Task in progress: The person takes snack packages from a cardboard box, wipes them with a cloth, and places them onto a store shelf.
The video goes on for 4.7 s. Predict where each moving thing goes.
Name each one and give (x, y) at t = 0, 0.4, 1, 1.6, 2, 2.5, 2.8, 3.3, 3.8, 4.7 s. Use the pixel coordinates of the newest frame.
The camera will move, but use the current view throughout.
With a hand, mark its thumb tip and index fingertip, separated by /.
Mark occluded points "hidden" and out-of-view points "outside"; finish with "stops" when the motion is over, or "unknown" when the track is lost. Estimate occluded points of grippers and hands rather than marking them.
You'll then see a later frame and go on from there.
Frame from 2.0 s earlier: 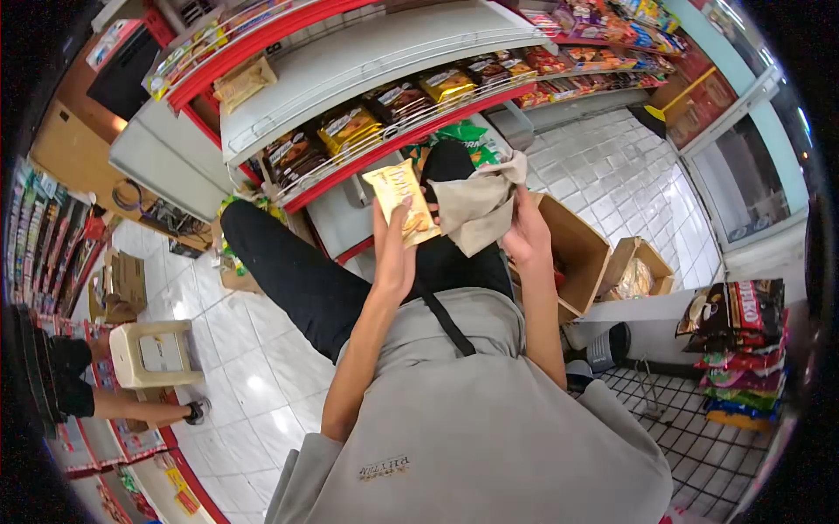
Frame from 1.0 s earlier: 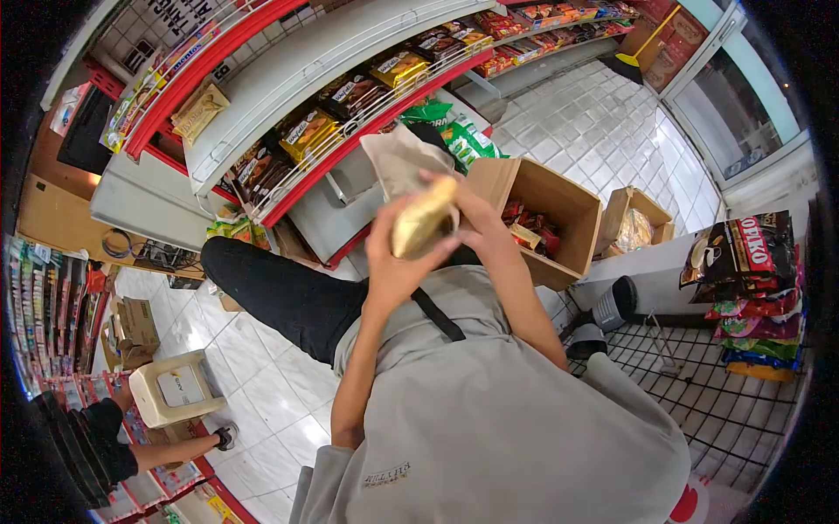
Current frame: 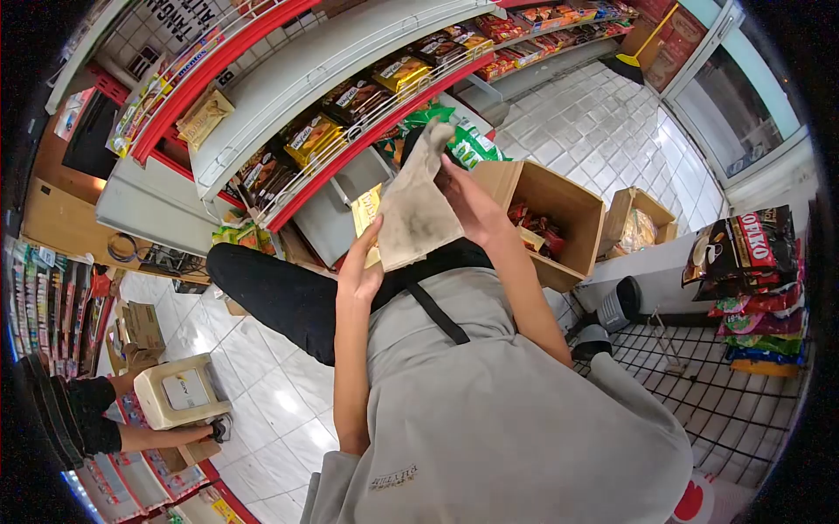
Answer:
beige wiping cloth: (418, 207) (429, 207) (427, 190) (422, 205) (419, 208) (405, 208) (417, 217) (425, 177) (436, 190) (386, 167)
gold Twister snack packet: (368, 220) (345, 216) (393, 213) (347, 221) (346, 214) (331, 212) (380, 205) (437, 248) (360, 214) (377, 219)
left hand: (378, 221)/(378, 210) (384, 216)/(345, 203) (439, 229)/(380, 197) (389, 224)/(335, 208) (386, 225)/(340, 200) (370, 219)/(330, 197) (396, 221)/(368, 188) (444, 262)/(429, 223) (401, 230)/(365, 200) (362, 241)/(346, 220)
right hand: (445, 161)/(425, 162) (445, 170)/(434, 166) (425, 186)/(420, 177) (428, 176)/(419, 162) (436, 181)/(426, 167) (432, 173)/(420, 171) (429, 173)/(408, 176) (443, 158)/(438, 154) (471, 146)/(455, 145) (366, 224)/(360, 187)

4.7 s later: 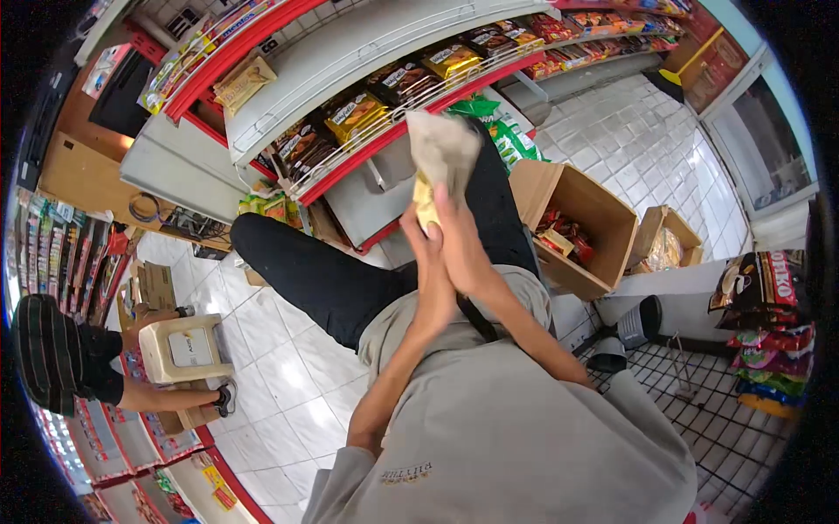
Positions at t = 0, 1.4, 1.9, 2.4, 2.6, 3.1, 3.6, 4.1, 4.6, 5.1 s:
beige wiping cloth: (443, 151) (527, 179) (470, 197) (443, 208) (431, 230) (455, 238) (451, 200) (480, 213) (470, 214) (460, 196)
gold Twister snack packet: (425, 203) (488, 249) (445, 235) (427, 238) (413, 245) (411, 237) (422, 243) (436, 232) (425, 231) (455, 245)
left hand: (408, 224)/(390, 201) (464, 236)/(469, 223) (430, 234)/(451, 220) (412, 231)/(427, 215) (396, 239)/(410, 220) (384, 243)/(396, 225) (422, 249)/(407, 230) (441, 241)/(422, 218) (437, 236)/(422, 213) (469, 248)/(443, 217)
right hand: (418, 206)/(412, 168) (536, 189)/(523, 167) (474, 244)/(465, 209) (460, 255)/(445, 230) (456, 270)/(441, 238) (462, 255)/(452, 247) (467, 228)/(455, 212) (493, 206)/(475, 195) (485, 202)/(461, 182) (485, 212)/(474, 170)

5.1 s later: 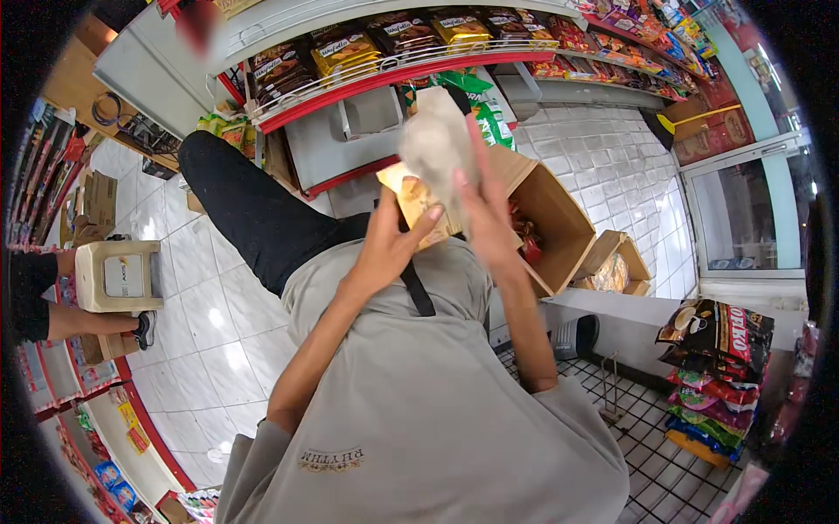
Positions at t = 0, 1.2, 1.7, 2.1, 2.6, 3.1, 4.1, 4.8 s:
beige wiping cloth: (437, 151) (377, 138) (398, 201) (398, 187) (401, 209) (402, 211) (485, 151) (489, 170)
gold Twister snack packet: (414, 203) (386, 211) (387, 145) outside outside outside outside outside
gold Twister snack packet: hidden hidden hidden hidden hidden hidden (553, 230) (508, 235)
left hand: (428, 210)/(409, 171) (389, 176)/(407, 139) (361, 132)/(361, 98) outside outside (263, 2)/outside (396, 52)/(401, 21) (477, 155)/(482, 162)
right hand: (459, 174)/(458, 129) (403, 179)/(385, 138) (408, 176)/(387, 158) (408, 178)/(389, 168) (412, 191)/(398, 199) (413, 193)/(396, 202) (496, 145)/(479, 137) (520, 226)/(519, 235)

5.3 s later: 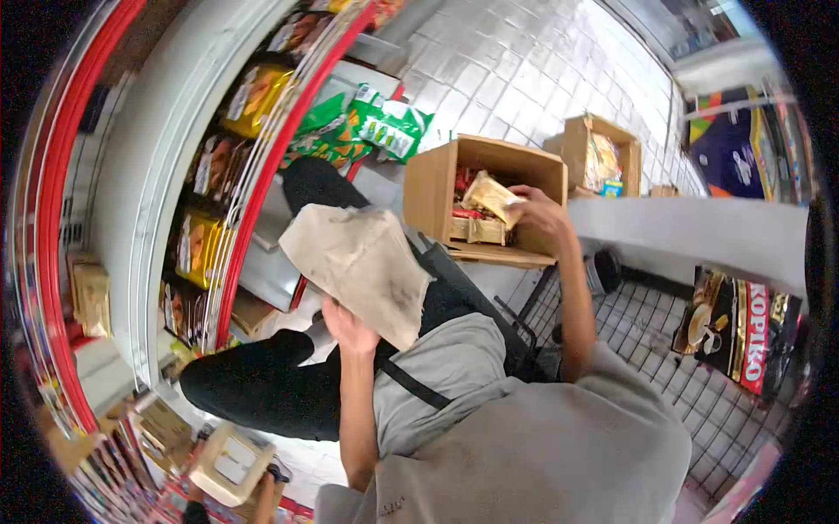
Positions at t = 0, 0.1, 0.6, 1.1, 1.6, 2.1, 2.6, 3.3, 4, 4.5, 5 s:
beige wiping cloth: (359, 267) (338, 280) (294, 308) (262, 311) (256, 300) (248, 293) (271, 283) (295, 284) (272, 285) (318, 296) (316, 302)
gold Twister snack packet: (493, 198) (508, 192) (308, 307) (290, 300) (280, 290) (312, 276) (320, 259) (306, 226) (297, 274) (292, 243) (275, 271)
left hand: (318, 288)/(343, 255) (320, 293)/(338, 259) (300, 310)/(293, 282) (294, 342)/(279, 301) (260, 292)/(257, 278) (261, 291)/(252, 273) (275, 281)/(273, 266) (284, 273)/(283, 258) (271, 276)/(282, 270) (288, 280)/(289, 276) (292, 276)/(288, 265)
right hand: (507, 206)/(507, 192) (509, 212)/(503, 186) (309, 358)/(293, 304) (282, 348)/(272, 288) (279, 326)/(255, 284) (299, 285)/(286, 258) (293, 257)/(293, 238) (294, 251)/(296, 222) (293, 290)/(285, 267) (296, 254)/(295, 226) (296, 287)/(281, 262)

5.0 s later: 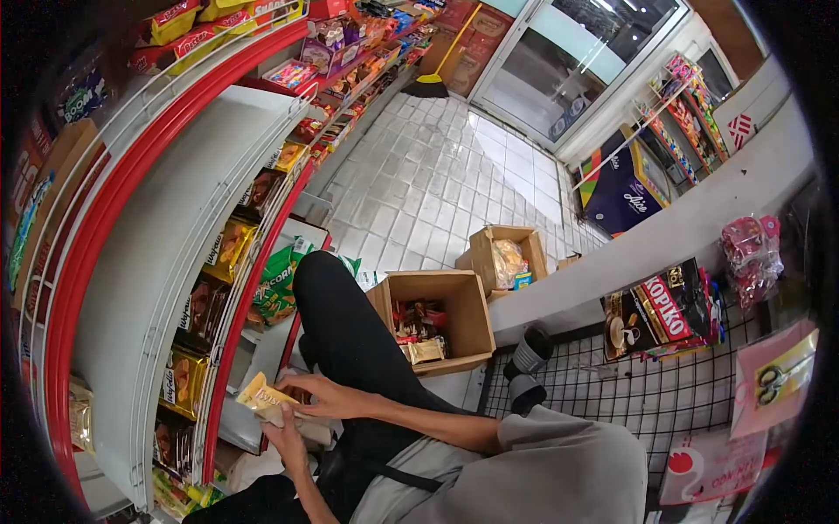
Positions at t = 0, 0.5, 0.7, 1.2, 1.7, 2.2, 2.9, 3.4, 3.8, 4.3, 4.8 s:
beige wiping cloth: (304, 426) (282, 418) (261, 421) (266, 418) (251, 433) (250, 416) (281, 421) (273, 430) (257, 431) (264, 425) (297, 424)
gold Twister snack packet: (266, 400) (272, 411) (283, 421) (294, 405) (292, 408) (277, 391) (264, 400) (265, 406) (271, 400) (276, 396) (294, 377)
left hand: (281, 403)/(270, 398) (260, 415)/(257, 417) (254, 411)/(244, 413) (251, 410)/(253, 411) (225, 415)/(227, 416) (230, 426)/(240, 400) (262, 406)/(261, 397) (249, 414)/(258, 413) (230, 415)/(242, 410) (242, 416)/(242, 406) (303, 416)/(291, 405)
right hand: (292, 409)/(275, 389) (303, 425)/(277, 408) (303, 432)/(278, 417) (283, 407)/(273, 389) (282, 415)/(279, 406) (280, 415)/(274, 395) (291, 422)/(277, 403) (289, 430)/(275, 412) (290, 427)/(274, 405) (277, 416)/(271, 402) (279, 395)/(279, 378)

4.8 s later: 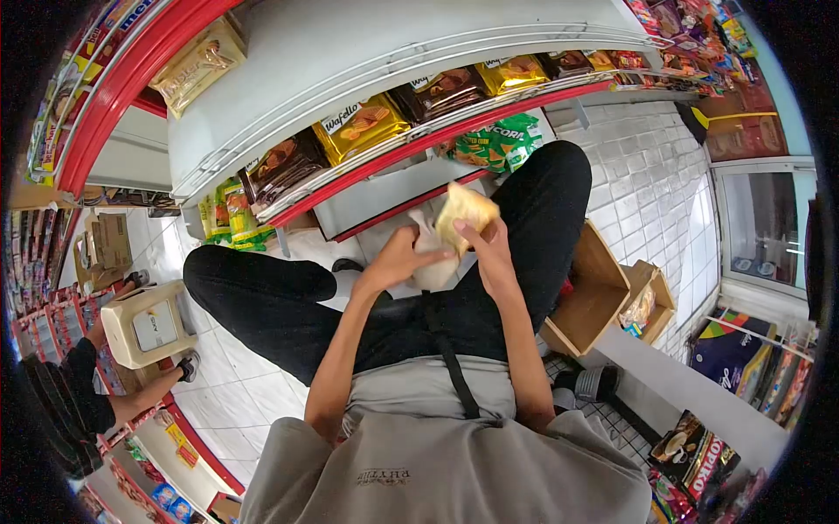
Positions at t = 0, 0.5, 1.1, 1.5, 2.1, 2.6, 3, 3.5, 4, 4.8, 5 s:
beige wiping cloth: (433, 255) (418, 273) (370, 270) (366, 262) (376, 273) (407, 292) (445, 298) (498, 328) (573, 338) (605, 324) (600, 324)
gold Twister snack packet: (465, 216) (459, 203) (192, 71) (203, 69) (191, 101) (198, 90) (198, 90) (198, 90) (198, 90) hidden hidden
left hand: (450, 255)/(442, 235) (421, 254)/(427, 246) (331, 243)/(349, 234) (323, 239)/(339, 229) (318, 233)/(350, 231) (362, 293)/(398, 273) (422, 289)/(424, 276) (499, 347)/(507, 284) (592, 340)/(612, 305) (550, 296)/(549, 286) (542, 294)/(540, 276)
right hand: (458, 219)/(466, 205) (451, 237)/(466, 202) (177, 112)/(166, 84) (176, 90)/(149, 68) (174, 166)/(151, 135) (445, 271)/(425, 243) (469, 291)/(462, 269) (529, 301)/(492, 294) (588, 297)/(565, 286) (624, 330)/(621, 317) (618, 329)/(616, 317)

